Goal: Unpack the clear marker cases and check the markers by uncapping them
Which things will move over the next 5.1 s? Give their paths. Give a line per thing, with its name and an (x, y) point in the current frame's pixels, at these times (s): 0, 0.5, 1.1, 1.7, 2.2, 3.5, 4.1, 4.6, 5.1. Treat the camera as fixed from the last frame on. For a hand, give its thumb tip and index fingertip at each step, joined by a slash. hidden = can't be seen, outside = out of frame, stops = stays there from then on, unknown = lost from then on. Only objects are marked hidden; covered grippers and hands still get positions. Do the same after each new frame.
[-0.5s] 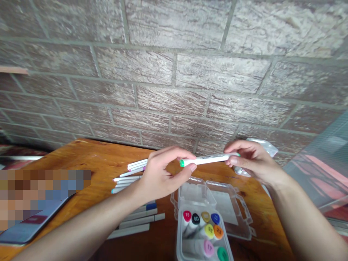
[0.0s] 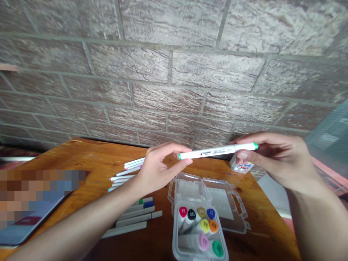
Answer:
white marker with green ends: (216, 151) (227, 159) (235, 169) (227, 198) (202, 218) (186, 239) (185, 243) stops
left hand: (190, 160)/(190, 155) (193, 176)/(194, 166) (197, 201)/(199, 185) (186, 177)/(193, 181) (186, 177)/(187, 184) (187, 176)/(187, 185) (176, 166)/(178, 174) (168, 175)/(159, 188) (170, 181)/(165, 192)
right hand: (234, 155)/(235, 145) (247, 157)/(251, 144) (264, 157)/(264, 142) (245, 185)/(240, 170) (218, 223)/(203, 206) (188, 239)/(183, 247) (218, 177)/(218, 185) (209, 157)/(212, 168) (211, 180)/(213, 196)

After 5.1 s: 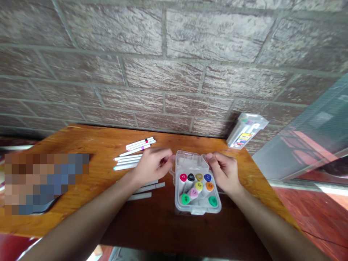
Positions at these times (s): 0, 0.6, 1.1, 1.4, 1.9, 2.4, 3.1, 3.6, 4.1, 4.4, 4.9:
white marker with turquoise ends: (129, 166) (129, 166) (129, 166) (129, 166) (150, 161) (159, 150) (169, 137) (190, 119) (191, 109) (201, 106) (195, 107)
left hand: (171, 156)/(166, 166) (162, 154)/(169, 158) (156, 144)/(160, 146) (150, 156)/(156, 156) (152, 163)/(153, 160) (160, 151)/(160, 155) (175, 141)/(177, 141) (194, 132)/(196, 130) (180, 119)/(183, 121) (180, 119)/(180, 116) (180, 117)/(181, 117)
right hand: (209, 153)/(210, 167) (209, 156)/(209, 168) (207, 155)/(202, 154) (205, 155)/(200, 154) (203, 156)/(199, 155) (204, 157)/(199, 155) (207, 134)/(202, 134) (197, 122)/(197, 128) (208, 117)/(206, 116) (209, 116)/(205, 116) (207, 119)/(204, 116)

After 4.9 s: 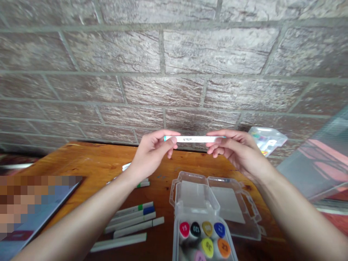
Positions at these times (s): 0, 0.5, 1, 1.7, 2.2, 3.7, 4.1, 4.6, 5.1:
white marker with turquoise ends: (194, 139) (194, 136) (193, 143) (200, 167) (209, 171) (208, 176) (186, 148) (191, 151) (192, 153)
left hand: (179, 138)/(182, 136) (172, 135)/(179, 132) (180, 141)/(180, 138) (188, 162)/(188, 161) (189, 165)/(192, 165) (192, 172)/(194, 170) (172, 146)/(174, 144) (173, 149)/(179, 147) (176, 151)/(179, 147)
right hand: (213, 140)/(208, 135) (215, 138)/(211, 132) (212, 141)/(210, 138) (220, 168)/(216, 165) (234, 174)/(227, 166) (227, 179)/(226, 173) (208, 144)/(206, 140) (212, 149)/(209, 146) (211, 153)/(209, 147)

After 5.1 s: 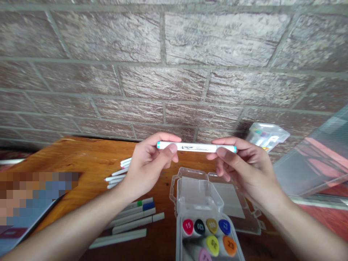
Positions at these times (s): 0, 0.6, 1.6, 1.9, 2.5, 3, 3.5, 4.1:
right hand: (216, 148)/(213, 142) (218, 150)/(215, 142) (217, 148)/(216, 143) (218, 148)/(216, 141) (219, 147)/(217, 141) (217, 149)/(216, 144) (217, 151)/(215, 149) (219, 147)/(217, 142)

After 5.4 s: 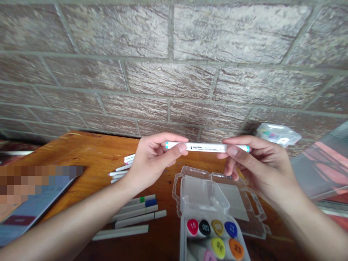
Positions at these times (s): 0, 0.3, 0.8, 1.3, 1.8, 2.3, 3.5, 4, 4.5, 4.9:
white marker with turquoise ends: (207, 147) (208, 145) (206, 146) (206, 143) (206, 141) (207, 141) (207, 139) (207, 143) (206, 145) (207, 142)
left hand: (187, 147)/(188, 141) (184, 145)/(188, 139) (187, 146)/(188, 140) (180, 140)/(187, 134) (176, 136)/(186, 133) (174, 134)/(185, 131) (174, 136)/(184, 132) (185, 142)/(186, 136) (183, 143)/(185, 139) (173, 134)/(184, 132)
right hand: (227, 148)/(223, 142) (229, 147)/(224, 140) (227, 147)/(226, 139) (233, 142)/(226, 135) (237, 140)/(227, 134) (240, 139)/(229, 134) (238, 137)/(226, 133) (228, 146)/(224, 138) (226, 148)/(222, 142) (241, 139)/(228, 133)

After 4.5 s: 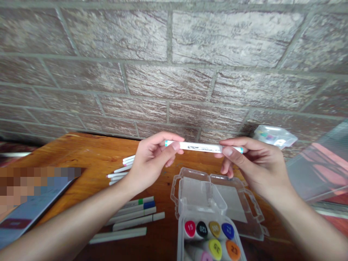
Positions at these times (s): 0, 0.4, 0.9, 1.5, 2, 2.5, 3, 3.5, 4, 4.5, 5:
left hand: (181, 145)/(183, 141) (171, 136)/(182, 134) (184, 148)/(185, 141) (187, 152)/(185, 145) (182, 147)/(185, 141) (178, 143)/(185, 137) (176, 141)/(183, 136) (185, 147)/(183, 143) (188, 150)/(183, 147) (187, 148)/(183, 145) (179, 141)/(183, 139)
right hand: (223, 150)/(219, 144) (237, 141)/(225, 136) (223, 154)/(222, 144) (222, 153)/(223, 144) (226, 150)/(223, 140) (232, 147)/(221, 139) (234, 144)/(222, 137) (225, 149)/(221, 142) (220, 152)/(219, 146) (221, 152)/(221, 146) (227, 145)/(221, 142)

